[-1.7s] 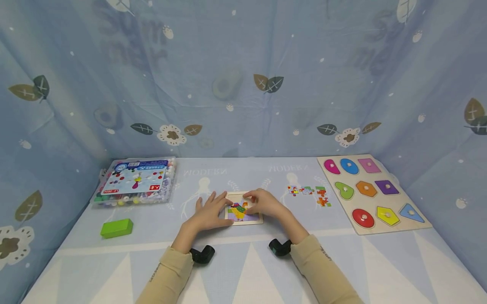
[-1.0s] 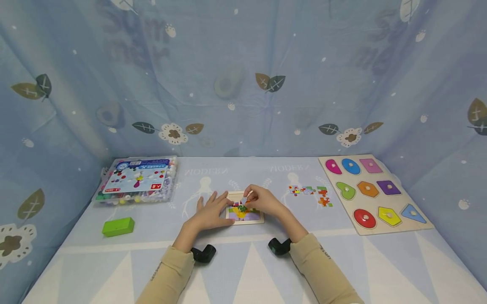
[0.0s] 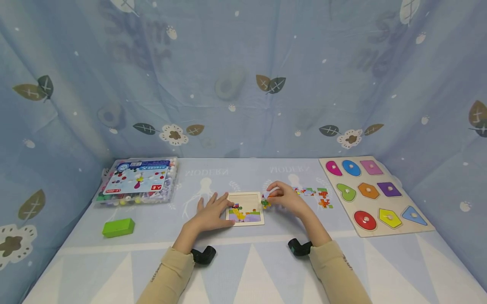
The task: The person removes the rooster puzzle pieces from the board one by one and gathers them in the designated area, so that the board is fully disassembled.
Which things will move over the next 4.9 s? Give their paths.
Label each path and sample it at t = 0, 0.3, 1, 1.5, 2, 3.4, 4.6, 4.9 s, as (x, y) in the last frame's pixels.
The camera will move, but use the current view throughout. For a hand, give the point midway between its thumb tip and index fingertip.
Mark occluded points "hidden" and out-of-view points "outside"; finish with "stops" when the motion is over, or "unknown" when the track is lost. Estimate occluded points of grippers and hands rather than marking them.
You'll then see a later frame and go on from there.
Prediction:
green multicolored rooster body puzzle piece: (266, 203) (272, 202) (293, 198) (305, 198) (313, 206) stops
right hand: (265, 196) (272, 195) (292, 190) (306, 190) (311, 198) (293, 186) (245, 196) (240, 202)

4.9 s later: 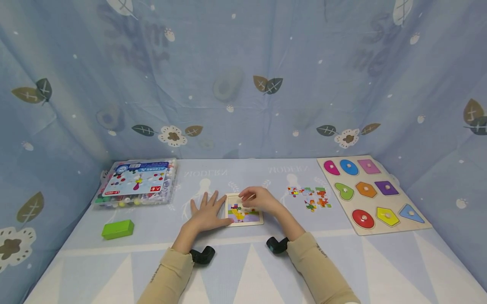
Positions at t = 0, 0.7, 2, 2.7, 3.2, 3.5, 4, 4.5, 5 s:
purple, yellow and green rooster chest puzzle piece: (234, 208) (235, 208) (255, 201) (280, 198) (292, 201) (297, 205) stops
right hand: (239, 202) (235, 207) (255, 196) (281, 193) (293, 197) (297, 199) (298, 198) (291, 195) (270, 201)

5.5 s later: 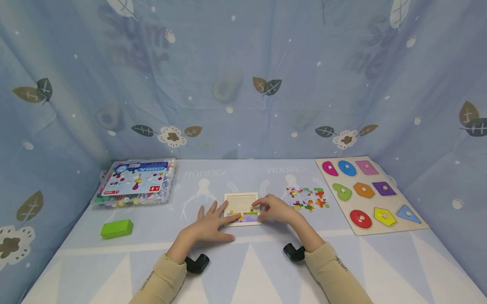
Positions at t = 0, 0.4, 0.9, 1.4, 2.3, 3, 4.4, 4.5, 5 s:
lavender and green corner puzzle piece: (253, 217) (252, 216) (253, 215) (264, 209) (298, 208) (324, 215) hidden hidden (326, 216)
right hand: (253, 214) (251, 216) (252, 213) (263, 207) (299, 204) (324, 211) (292, 193) (285, 193) (258, 197)

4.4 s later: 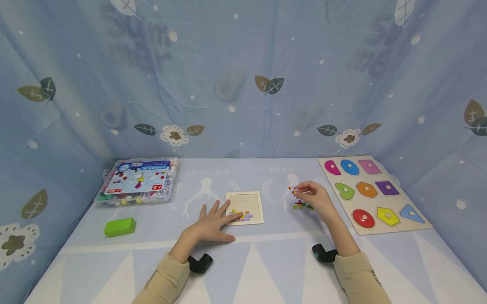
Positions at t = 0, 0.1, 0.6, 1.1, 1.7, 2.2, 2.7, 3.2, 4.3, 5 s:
yellow and lavender rooster feet puzzle piece: (246, 216) (246, 216) (246, 216) (246, 216) (243, 216) (243, 214) (258, 207) (285, 202) (314, 214) (314, 215)
right hand: (294, 192) (287, 192) (260, 196) (245, 213) (245, 218) (244, 215) (258, 207) (286, 203) (315, 212) (311, 199)

